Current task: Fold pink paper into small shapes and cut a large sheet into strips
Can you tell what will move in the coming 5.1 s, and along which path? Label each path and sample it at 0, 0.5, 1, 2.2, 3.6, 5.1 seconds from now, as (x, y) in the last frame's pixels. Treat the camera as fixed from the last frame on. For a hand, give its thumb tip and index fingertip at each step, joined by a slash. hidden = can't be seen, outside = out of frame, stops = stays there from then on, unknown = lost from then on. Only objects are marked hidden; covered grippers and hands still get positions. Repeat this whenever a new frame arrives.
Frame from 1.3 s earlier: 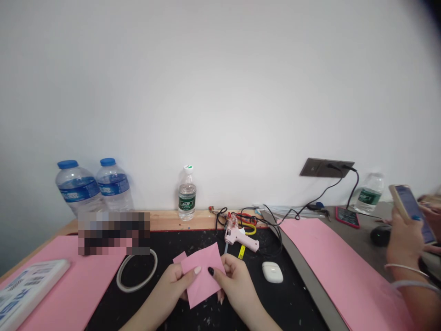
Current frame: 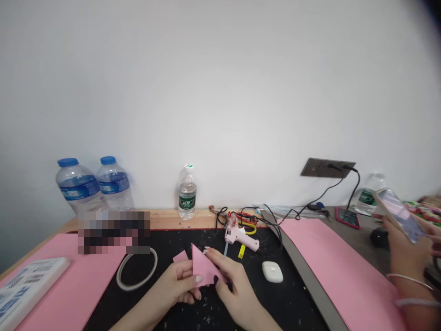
small pink paper square: (203, 270) (212, 271) (212, 276) (213, 277) (203, 267) (204, 284)
left hand: (207, 277)/(208, 277) (207, 284)/(205, 285) (207, 277)/(204, 290) (209, 281)/(207, 292) (204, 270)/(196, 283) (211, 291)/(207, 326)
right hand: (218, 281)/(207, 255) (214, 266)/(221, 273) unknown

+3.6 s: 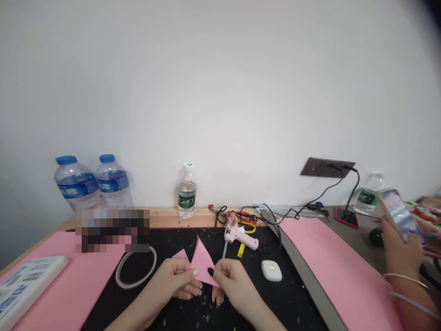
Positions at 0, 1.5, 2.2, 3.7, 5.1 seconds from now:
small pink paper square: (203, 265) (203, 282) (203, 272) (204, 275) (204, 277)
left hand: (203, 268)/(195, 281) (210, 289)/(206, 324) (204, 278)/(204, 290) (203, 272)/(209, 271) (200, 277)/(203, 267)
right hand: (208, 265)/(213, 279) (209, 266)/(216, 270) (223, 251)/(223, 269) (210, 272)/(203, 269) (210, 273)/(211, 268)

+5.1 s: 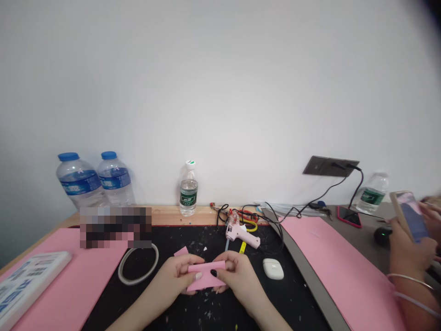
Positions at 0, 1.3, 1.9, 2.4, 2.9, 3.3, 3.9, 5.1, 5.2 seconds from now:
small pink paper square: (206, 275) (205, 278) (205, 278) (206, 286) (207, 288) (203, 274) (205, 279) (202, 272) (201, 269)
left hand: (202, 274)/(205, 265) (205, 278)/(204, 284) (204, 277)/(203, 283) (204, 286)/(203, 293) (205, 285)/(203, 292) (203, 272)/(202, 279) (199, 265)/(183, 278) (204, 266)/(207, 269) (201, 262)/(206, 264)
right hand: (212, 271)/(213, 266) (212, 275)/(213, 270) (210, 271)/(214, 270) (213, 282)/(208, 285) (213, 273)/(220, 282) (213, 263)/(216, 268) (216, 260)/(223, 270) (207, 280)/(213, 256) (209, 274)/(213, 268)

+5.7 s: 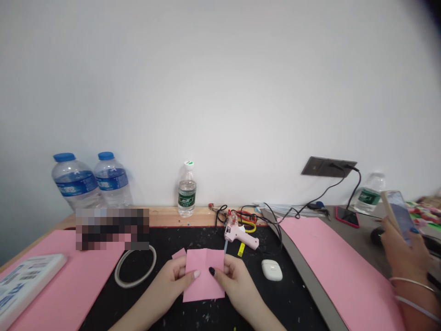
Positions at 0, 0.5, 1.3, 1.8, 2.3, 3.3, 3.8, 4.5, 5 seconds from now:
small pink paper square: (204, 274) (204, 278) (202, 277) (202, 277) (202, 278) (205, 288) (200, 294) (202, 267) (208, 277)
left hand: (202, 273)/(210, 261) (195, 270)/(201, 264) (201, 274)/(201, 262) (203, 275)/(201, 277) (203, 279)/(201, 278) (203, 289)/(200, 288) (202, 277)/(193, 287) (195, 254)/(185, 271) (203, 297)/(207, 263)
right hand: (209, 268)/(203, 264) (215, 268)/(209, 264) (206, 276)/(210, 267) (206, 277)/(211, 270) (208, 280)/(212, 271) (213, 274)/(215, 281) (213, 277)/(212, 286) (223, 253)/(222, 251) (212, 266)/(212, 264)

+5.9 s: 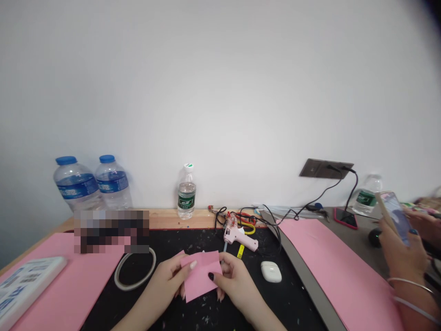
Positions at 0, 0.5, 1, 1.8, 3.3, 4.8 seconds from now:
small pink paper square: (202, 275) (205, 268) (208, 247) (205, 266) (205, 262) (204, 262)
left hand: (196, 262)/(195, 274) (198, 261)/(200, 262) (191, 258)/(193, 251) (200, 270)/(197, 280) (203, 265)/(207, 270) (206, 270)/(210, 270)
right hand: (209, 271)/(210, 268) (216, 262)/(214, 262) (226, 260)/(221, 254) (212, 266)/(216, 274) (209, 261)/(209, 276) unknown

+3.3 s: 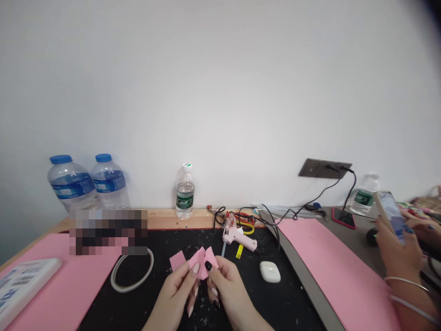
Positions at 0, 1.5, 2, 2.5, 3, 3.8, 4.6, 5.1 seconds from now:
small pink paper square: (203, 263) (202, 263) (201, 262) (201, 262) (199, 265) (198, 266) (205, 277) (204, 277)
left hand: (201, 266)/(206, 270) (205, 271)/(209, 271) (202, 268)/(206, 258) unknown

